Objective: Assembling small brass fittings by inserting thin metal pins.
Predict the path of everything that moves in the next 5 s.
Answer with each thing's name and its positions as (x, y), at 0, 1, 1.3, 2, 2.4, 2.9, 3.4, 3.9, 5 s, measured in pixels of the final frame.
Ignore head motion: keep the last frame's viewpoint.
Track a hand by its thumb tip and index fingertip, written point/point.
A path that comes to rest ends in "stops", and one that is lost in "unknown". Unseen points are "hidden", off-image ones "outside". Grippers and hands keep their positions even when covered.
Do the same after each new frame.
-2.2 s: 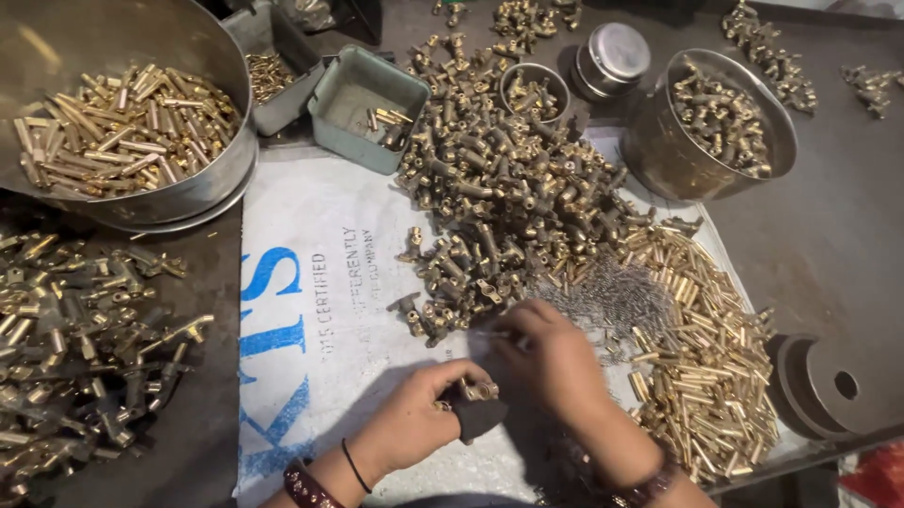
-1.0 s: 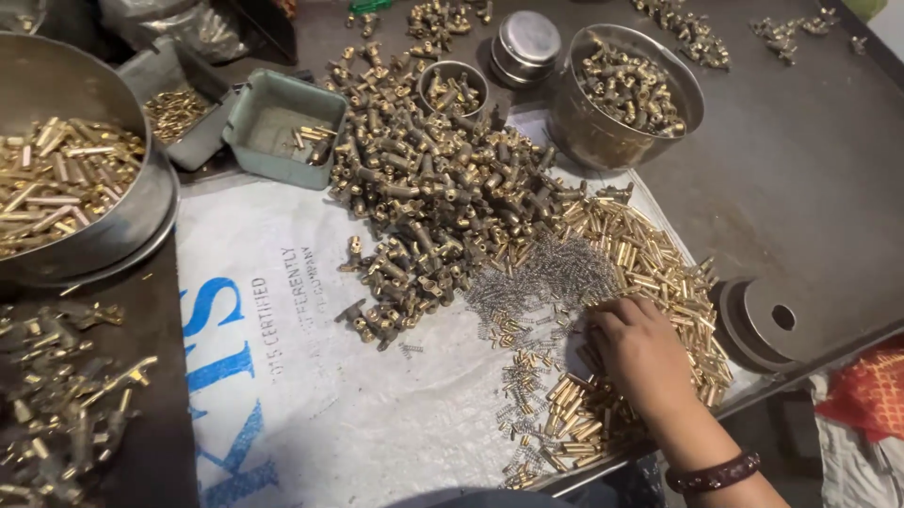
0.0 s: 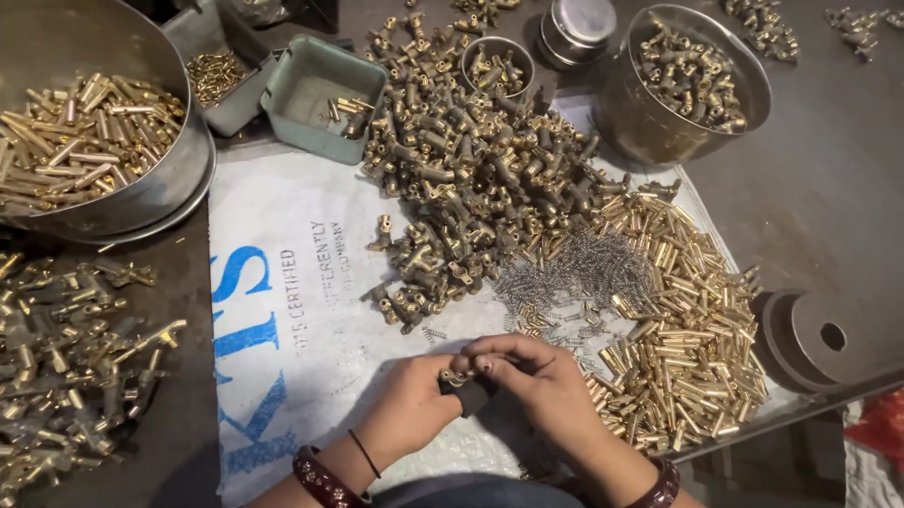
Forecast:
bunch of brass fittings: (453, 378) (464, 375) (464, 378) (454, 389) (455, 396) (435, 371) (437, 386) (445, 366) (447, 381)
left hand: (469, 394)/(471, 381) (472, 398)/(488, 376) (468, 406)/(486, 385) (456, 364)/(461, 401) (462, 366)/(468, 405) (426, 328)/(448, 383) (438, 344)/(456, 376) (432, 354)/(454, 363) (446, 344)/(458, 377)
right hand: (488, 363)/(474, 349) (500, 355)/(495, 339) (490, 360)/(486, 350) (534, 336)/(531, 311) (592, 324)/(594, 310) (498, 371)/(491, 356) (457, 385)/(459, 370) (459, 376)/(463, 364) (462, 386)/(469, 373)

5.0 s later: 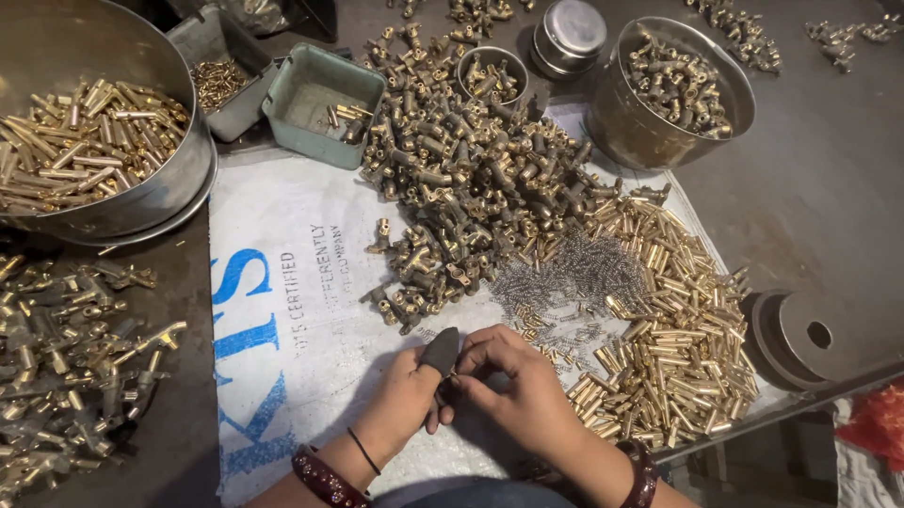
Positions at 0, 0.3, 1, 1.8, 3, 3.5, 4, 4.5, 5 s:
bunch of brass fittings: (448, 381) (447, 385) (444, 378) (446, 372) (442, 356) (449, 389) (462, 376) (458, 369) (454, 370)
left hand: (446, 343)/(458, 376) (448, 343)/(455, 381) (441, 337)/(457, 379) (462, 386)/(482, 381) (478, 381)/(481, 363) (479, 431)/(471, 419) (480, 410)/(481, 386) (455, 396)/(474, 355) (460, 393)/(475, 357)
right hand: (463, 384)/(470, 371) (460, 387)/(468, 374) (458, 382)/(466, 367) (463, 297)/(468, 264) (472, 320)/(468, 308) (451, 353)/(434, 329) (488, 340)/(488, 321) (471, 374)/(468, 354) (473, 374)/(468, 358)

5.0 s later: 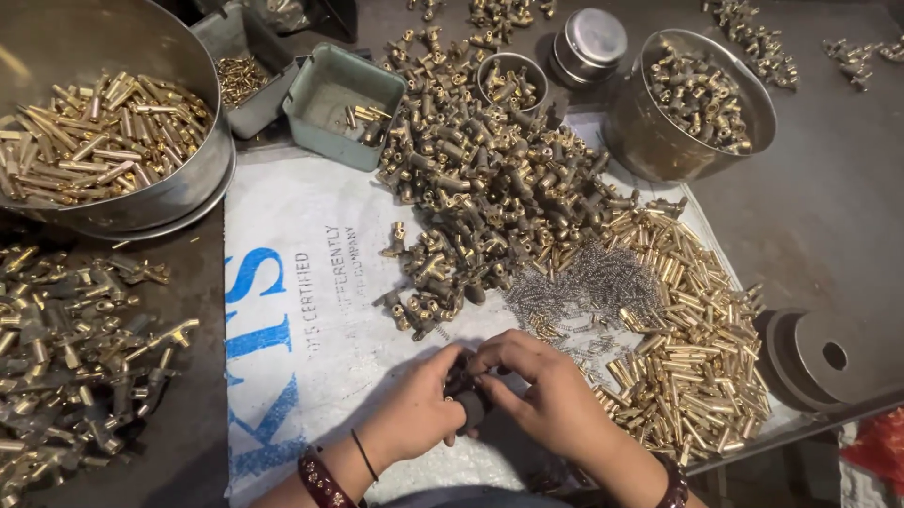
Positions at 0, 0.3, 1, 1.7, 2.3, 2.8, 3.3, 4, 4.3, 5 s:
left hand: (469, 404)/(486, 367) (470, 404)/(485, 375) (469, 406)/(486, 380) (474, 408)/(486, 378) (477, 418)/(483, 389) (480, 416)/(486, 396) (483, 413)/(496, 399) (471, 415)/(502, 402) (475, 413)/(500, 400) (468, 413)/(491, 388)
right hand: (485, 386)/(481, 370) (487, 382)/(480, 368) (484, 381)/(482, 367) (490, 387)/(487, 371) (493, 395)/(484, 377) (487, 399)/(480, 382) (611, 338)/(618, 316) (641, 358)/(644, 338) (612, 347)/(619, 334) (505, 388)/(506, 371)

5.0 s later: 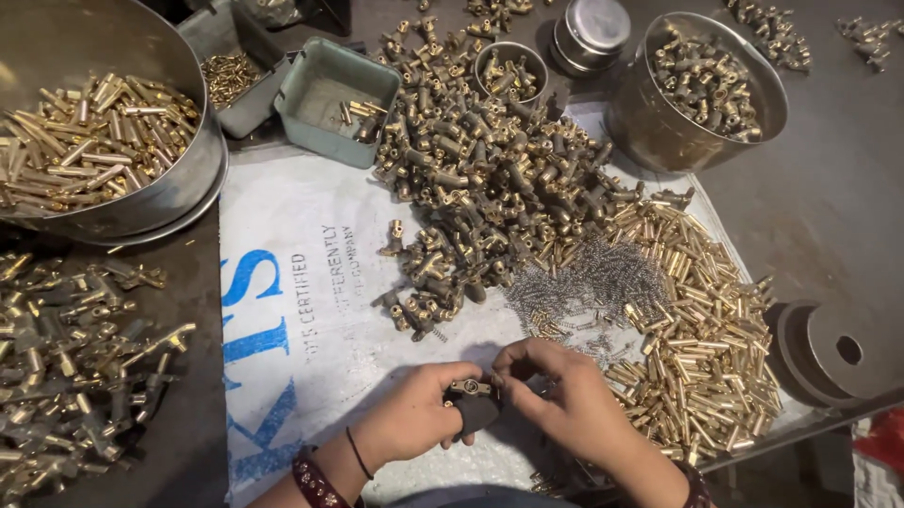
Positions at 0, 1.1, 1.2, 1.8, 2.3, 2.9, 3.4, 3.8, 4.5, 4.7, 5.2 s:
bunch of brass fittings: (470, 388) (478, 393) (476, 389) (476, 393) (447, 416) (455, 425) (441, 390) (446, 388) (449, 392) (454, 393) (454, 414)
left hand: (472, 413)/(495, 387) (479, 419)/(497, 404) (471, 416)/(495, 399) (471, 419)/(492, 400) (465, 375)/(478, 409) (484, 390)/(489, 415) (444, 341)/(468, 390) (441, 339)/(465, 366) (461, 346)/(478, 375) (456, 339)/(480, 386) (490, 400)/(486, 417)
right hand: (508, 388)/(509, 370) (512, 361)/(513, 359) (510, 361)/(512, 359) (495, 376)/(501, 371) (478, 398)/(488, 381) (572, 348)/(570, 333) (536, 357)/(540, 345) (481, 386)/(484, 372) (480, 390)/(488, 378) (495, 353)/(499, 344) (473, 312)/(479, 293)

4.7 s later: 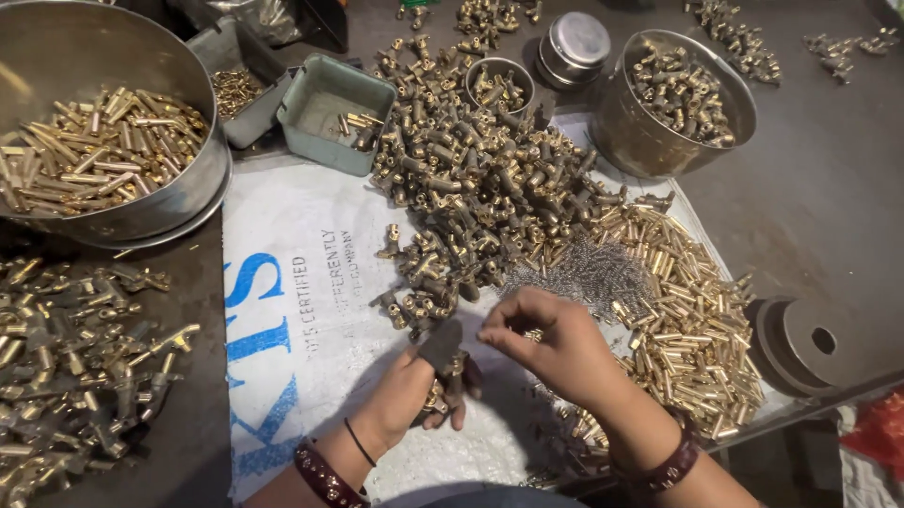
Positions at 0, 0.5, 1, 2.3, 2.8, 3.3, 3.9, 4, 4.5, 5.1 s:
bunch of brass fittings: (445, 385) (446, 407) (466, 410) (473, 409) (472, 410) (471, 406) (467, 409) (465, 412) (451, 426) (459, 421)
left hand: (447, 333)/(470, 378) (480, 392)/(477, 408) (490, 431)/(496, 419) (486, 419)/(500, 411) (484, 420)/(501, 416) (475, 419)/(496, 407) (480, 417)/(503, 399) (483, 415)/(497, 412) (479, 392)/(486, 416) (477, 376)/(486, 416)
right hand: (484, 345)/(487, 336) (462, 307)/(468, 290) (451, 334)/(453, 314) (615, 317)/(626, 307) (612, 329)/(622, 317) (500, 370)/(496, 362) (493, 382)/(496, 369) (490, 386)/(492, 371) (505, 386)/(504, 369) (578, 361)/(574, 347)

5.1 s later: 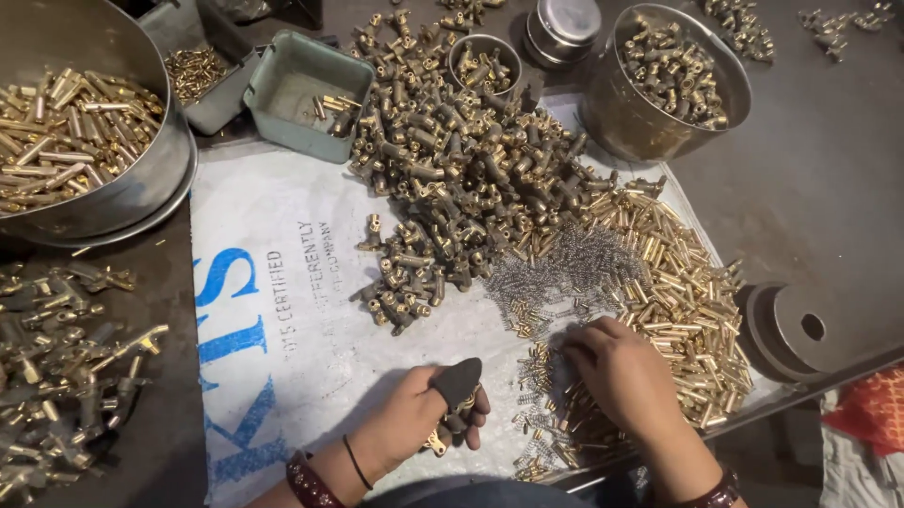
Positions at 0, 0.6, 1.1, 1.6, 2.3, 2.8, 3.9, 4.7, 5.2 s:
bunch of brass fittings: (451, 419) (443, 406) stops
left hand: (469, 373)/(479, 413) (447, 339)/(470, 397) (438, 346)/(460, 381) (432, 344)/(457, 380) (438, 349)/(460, 373) (429, 341)/(459, 375) (436, 344)/(460, 374) stops
right hand: (572, 354)/(569, 339) (554, 329)/(562, 319) (480, 373)/(483, 361) (467, 383)/(471, 368) (464, 383)/(470, 364) (470, 380)/(471, 365) (468, 388)/(472, 370) (468, 399)/(475, 382) (471, 392)/(476, 373)

